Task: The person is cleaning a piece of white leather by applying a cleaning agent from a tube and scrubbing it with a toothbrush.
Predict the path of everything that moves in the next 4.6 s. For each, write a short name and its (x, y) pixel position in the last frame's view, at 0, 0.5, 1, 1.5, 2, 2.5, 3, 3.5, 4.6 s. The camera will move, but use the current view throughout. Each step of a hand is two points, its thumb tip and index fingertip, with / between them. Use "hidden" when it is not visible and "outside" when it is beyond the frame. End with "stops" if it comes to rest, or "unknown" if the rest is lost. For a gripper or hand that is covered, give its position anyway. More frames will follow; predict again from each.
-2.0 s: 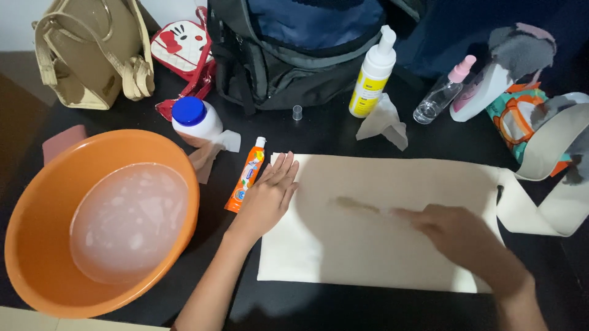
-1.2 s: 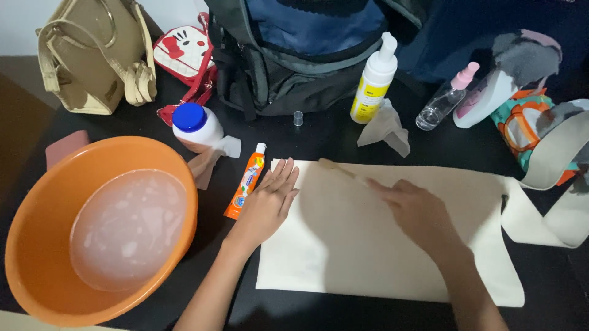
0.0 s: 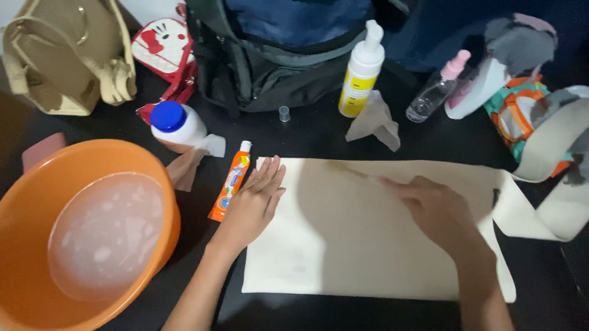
cream toothbrush: (370, 177) (384, 185) (386, 187) (393, 183) (404, 186) (387, 195) (375, 189) (366, 181) (354, 192)
right hand: (406, 196)/(384, 178) (418, 200)/(395, 184) (426, 200)/(400, 184) (436, 202)/(411, 182) (442, 203)/(415, 189) (423, 207)/(399, 193) (415, 203)/(390, 190) (405, 199)/(379, 184) (391, 203)/(364, 190)

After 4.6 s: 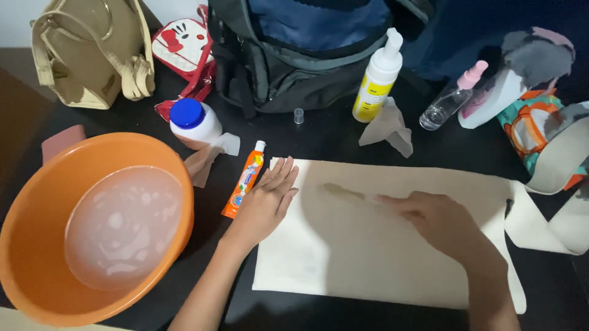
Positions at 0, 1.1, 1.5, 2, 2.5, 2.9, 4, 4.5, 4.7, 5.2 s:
cream toothbrush: (366, 197) (371, 214) (386, 204) (392, 214) (396, 213) (419, 210) (418, 223) (421, 217) (423, 223) (412, 229)
right hand: (403, 209)/(376, 195) (410, 220)/(380, 210) (426, 217)/(394, 206) (433, 225)/(401, 211) (442, 229)/(411, 214) (459, 227)/(430, 215) (441, 223)/(451, 232) (446, 223)/(449, 227) (445, 225)/(451, 230) (436, 230)/(439, 236)

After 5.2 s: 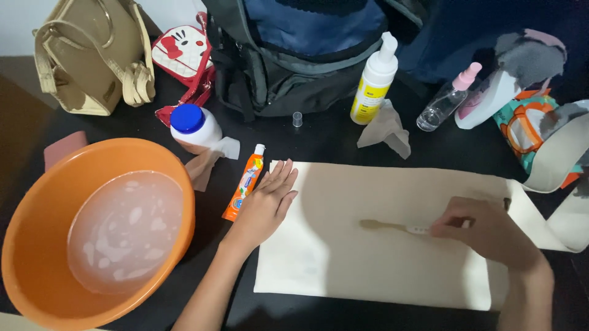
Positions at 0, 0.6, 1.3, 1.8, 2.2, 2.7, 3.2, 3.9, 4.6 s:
cream toothbrush: (410, 229) (412, 227) (409, 237) (414, 226) (400, 234) (393, 212) (387, 227) (375, 223) (369, 215)
right hand: (434, 230)/(438, 236) (434, 226)/(441, 234) (432, 234)/(433, 241) (435, 230)/(440, 235) (421, 232)/(423, 236) (415, 219)/(418, 223) (405, 227)/(406, 231) (391, 223)/(396, 226) (389, 220)/(392, 223)

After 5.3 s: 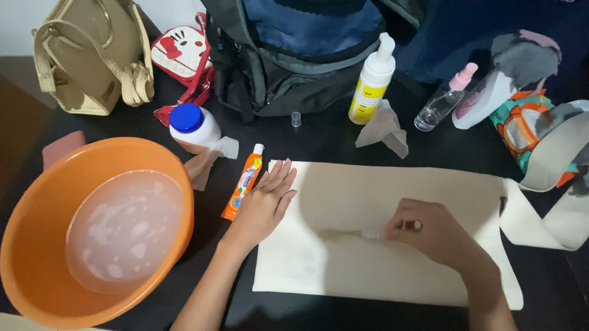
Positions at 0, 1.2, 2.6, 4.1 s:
cream toothbrush: (366, 234) (390, 243) (406, 238) (381, 239)
right hand: (386, 232)/(386, 236) (410, 239)/(414, 245) (428, 237)/(432, 243) (403, 239)/(404, 243)

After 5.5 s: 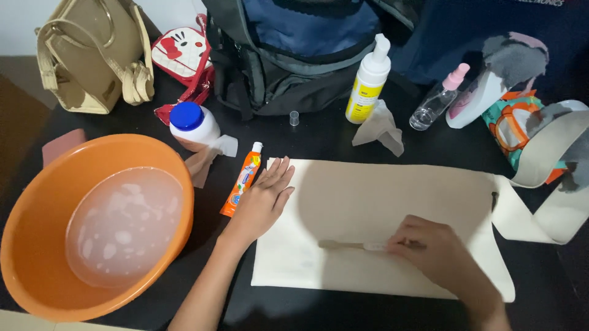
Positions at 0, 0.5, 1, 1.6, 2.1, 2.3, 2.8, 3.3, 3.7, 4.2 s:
cream toothbrush: (368, 246) (391, 260) (401, 263) (419, 265) (420, 243) (420, 245) (407, 230) (405, 210) (386, 255) (378, 265)
right hand: (388, 249)/(388, 257) (410, 260)/(413, 270) (425, 267)/(426, 274) (446, 268)/(447, 276) (445, 252)/(446, 259) (442, 246)/(443, 253) (432, 230)/(430, 238) (426, 218)/(426, 222) (407, 259)/(406, 261) (399, 263)/(395, 268)

